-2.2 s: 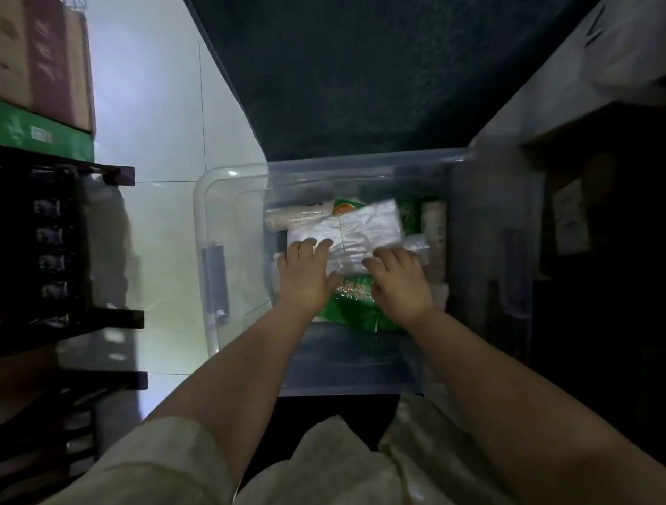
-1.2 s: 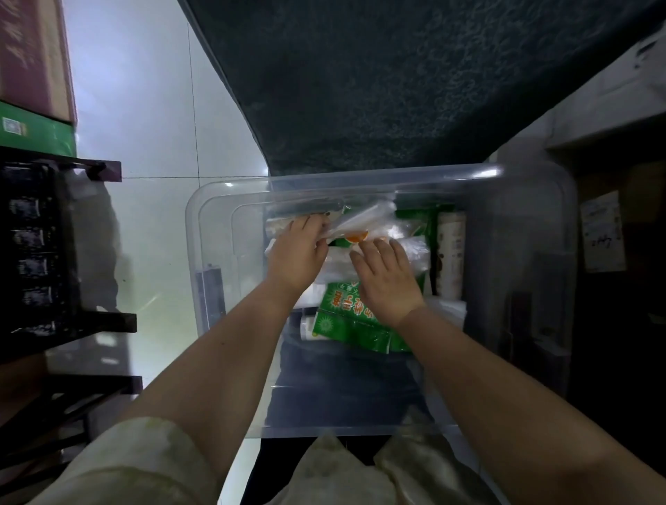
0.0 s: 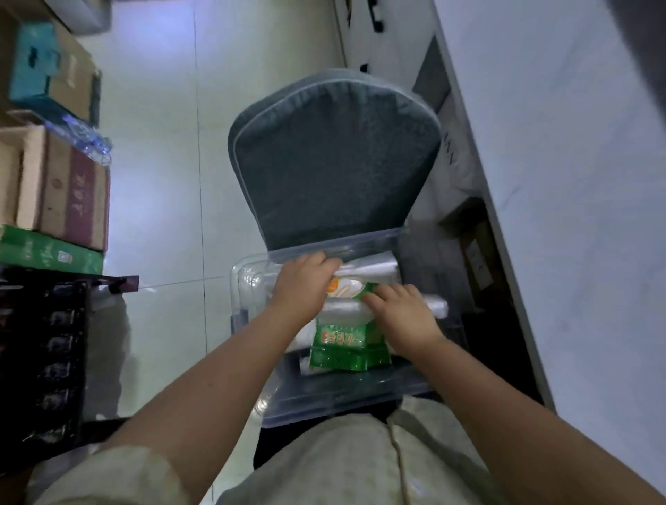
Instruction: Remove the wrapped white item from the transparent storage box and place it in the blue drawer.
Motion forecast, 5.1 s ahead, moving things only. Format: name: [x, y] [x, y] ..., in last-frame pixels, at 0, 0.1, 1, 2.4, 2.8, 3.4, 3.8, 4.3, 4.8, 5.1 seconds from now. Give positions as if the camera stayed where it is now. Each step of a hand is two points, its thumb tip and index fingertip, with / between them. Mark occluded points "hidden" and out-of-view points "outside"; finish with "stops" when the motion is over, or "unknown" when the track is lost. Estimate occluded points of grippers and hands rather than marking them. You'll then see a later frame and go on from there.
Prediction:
rubber-banded white bag bundle: [341, 270] [349, 270] hidden outside outside outside outside outside hidden outside
rolled translucent white bag bundle: [362, 309] [370, 312] outside outside outside outside outside outside hidden outside
right hand: [387, 324]/[367, 299] [393, 332]/[378, 305] outside outside outside outside outside outside outside unknown

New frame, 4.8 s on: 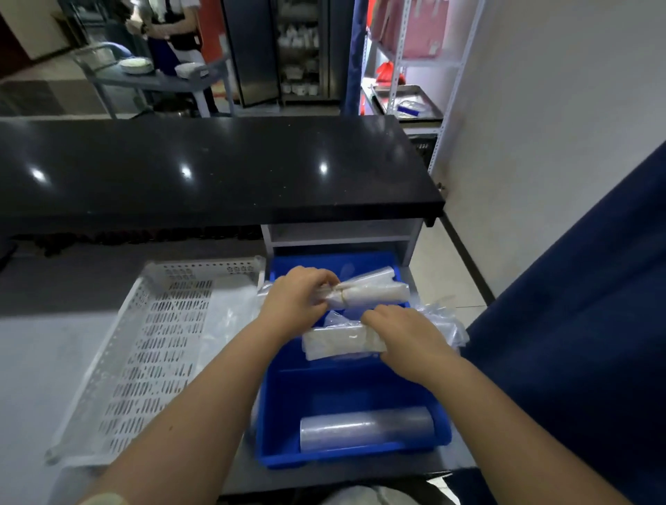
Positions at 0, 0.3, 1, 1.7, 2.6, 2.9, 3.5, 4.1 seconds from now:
rubber-banded white bag bundle: [337, 287] [363, 313] [334, 308] stops
rolled translucent white bag bundle: [342, 298] [368, 322] [341, 325] stops
plastic-wrapped white pack: [380, 335] [415, 357] [397, 349] [339, 345] [343, 347] stops
left hand: [325, 302]/[337, 285] [352, 325]/[365, 311] [327, 322]/[328, 291] [319, 350]/[323, 335] [328, 352]/[327, 335] [337, 362]/[335, 347] [330, 351]/[333, 326] [327, 354]/[328, 356]
right hand: [381, 346]/[363, 325] [410, 361]/[388, 336] [402, 358]/[379, 339] [338, 359]/[328, 336] [360, 346]/[354, 336] [355, 365]/[356, 361] [377, 355]/[359, 330] [377, 351]/[370, 357]

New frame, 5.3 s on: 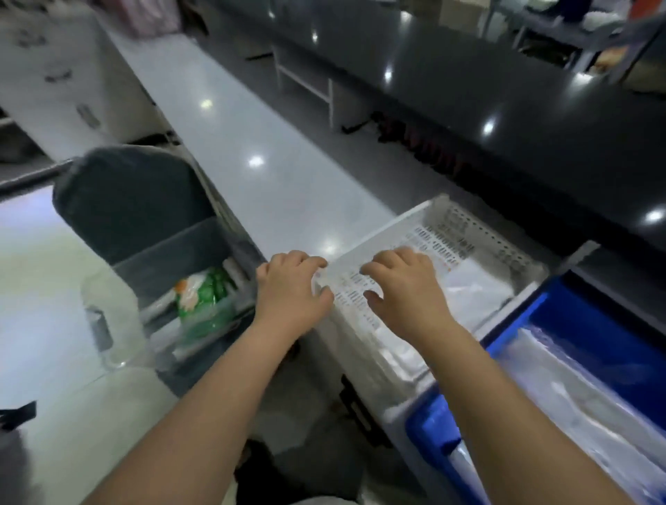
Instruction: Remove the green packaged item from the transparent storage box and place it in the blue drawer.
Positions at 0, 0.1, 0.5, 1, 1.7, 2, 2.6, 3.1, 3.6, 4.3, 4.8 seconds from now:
green glove packet: [204, 297] [204, 297] [204, 297] [204, 297] [195, 300] [199, 309] [167, 311] [167, 314] [165, 306] [146, 242] [192, 247]
green glove packet: hidden hidden hidden hidden [212, 284] [215, 291] [201, 295] [188, 303] [173, 279] [151, 213] [185, 228]
left hand: [327, 286]/[325, 264] [262, 286]/[260, 261] [58, 285]/[46, 263] [107, 284]/[100, 267] [190, 297]/[202, 280] [199, 294]/[214, 284] [160, 298]/[170, 295] [154, 301]/[161, 298] [142, 298]/[148, 293] [120, 237]/[124, 229] [161, 237]/[167, 229]
right hand: [372, 294]/[367, 274] [307, 281]/[302, 263] [119, 280]/[109, 259] [143, 274]/[139, 260] [214, 289]/[218, 281] [217, 290]/[221, 277] [210, 289]/[222, 278] [193, 306]/[210, 296] [183, 286]/[182, 280] [157, 220]/[156, 207] [192, 235]/[197, 217]

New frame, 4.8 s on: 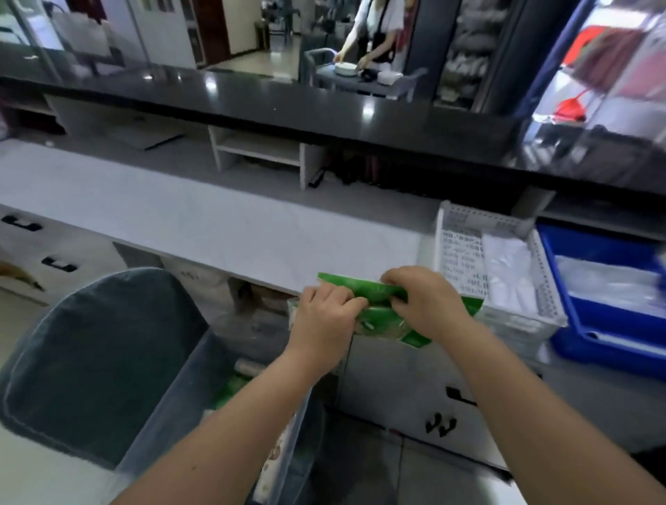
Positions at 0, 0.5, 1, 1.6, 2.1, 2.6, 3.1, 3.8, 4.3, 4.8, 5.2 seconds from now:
clear plastic glove bundle: hidden hidden hidden [597, 256] [597, 256] [591, 272] [591, 273] [646, 259] [664, 256] [624, 247] [622, 259]
green glove packet: [364, 318] [607, 323] [660, 290] [604, 232] [598, 233] [590, 230] [590, 232] [600, 247] [582, 257] [564, 258] [564, 258]
green glove packet: [387, 293] outside outside [646, 208] [643, 202] [640, 198] [640, 198] [656, 213] [628, 230] [618, 227] [618, 227]
left hand: [349, 320]/[360, 306] [638, 307]/[634, 298] outside [620, 213]/[628, 199] [611, 210]/[617, 192] [610, 205]/[615, 189] [604, 207]/[614, 189] [625, 219]/[631, 202] [601, 237]/[602, 222] [609, 252]/[608, 241] [591, 258]/[590, 253]
right hand: [394, 296]/[382, 281] outside/[646, 290] outside [665, 212]/[659, 198] [608, 257]/[597, 248] [585, 277]/[569, 259] [587, 276]/[564, 266] [641, 266]/[626, 255] [661, 265]/[647, 257] [606, 260]/[601, 251] [635, 272]/[630, 265]

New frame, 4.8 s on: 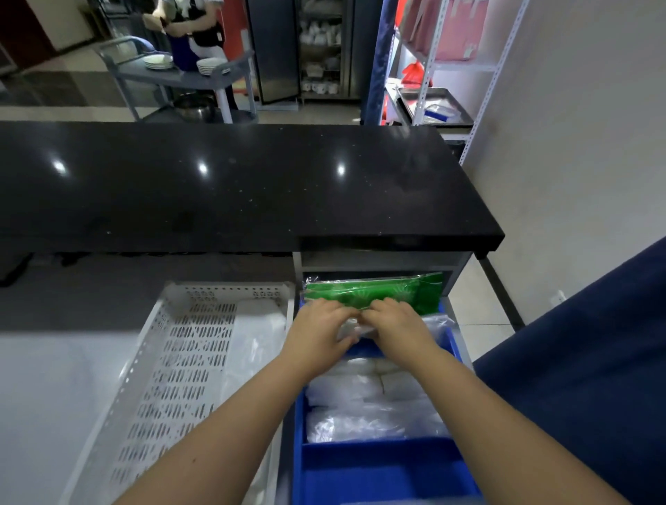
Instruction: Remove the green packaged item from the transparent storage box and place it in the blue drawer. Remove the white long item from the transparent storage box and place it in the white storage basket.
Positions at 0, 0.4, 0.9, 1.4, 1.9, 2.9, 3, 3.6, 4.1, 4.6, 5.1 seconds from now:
clear plastic glove bundle: [369, 328] [373, 342] [373, 354] [382, 339] stops
left hand: [357, 335]/[359, 314] [346, 340]/[351, 326] [363, 343]/[357, 338] [262, 356]/[254, 336] outside outside outside outside outside outside outside
right hand: [366, 335]/[363, 322] [402, 344]/[394, 336] [386, 343]/[387, 340] [300, 352]/[297, 333] outside outside outside outside outside outside outside

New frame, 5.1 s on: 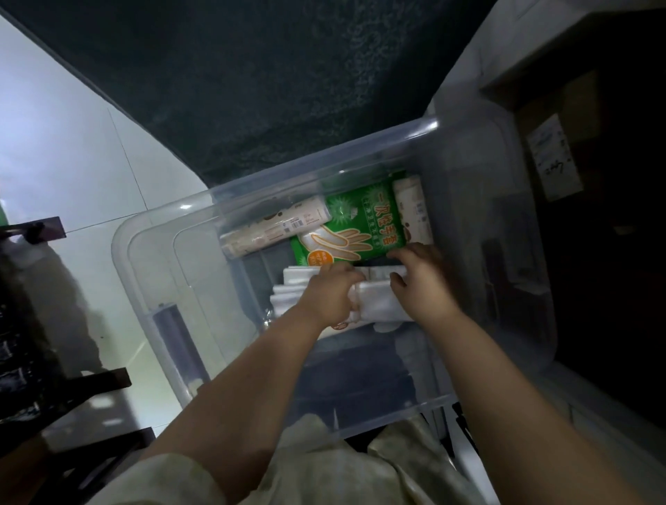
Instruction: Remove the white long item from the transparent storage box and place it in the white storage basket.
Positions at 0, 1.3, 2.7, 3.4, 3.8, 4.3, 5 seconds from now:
long white folded bag stack: [357, 294] [348, 280] hidden hidden outside outside hidden
left hand: [352, 308]/[362, 283] [357, 300]/[353, 261] unknown
right hand: [395, 279]/[391, 259] [452, 306]/[444, 268] unknown

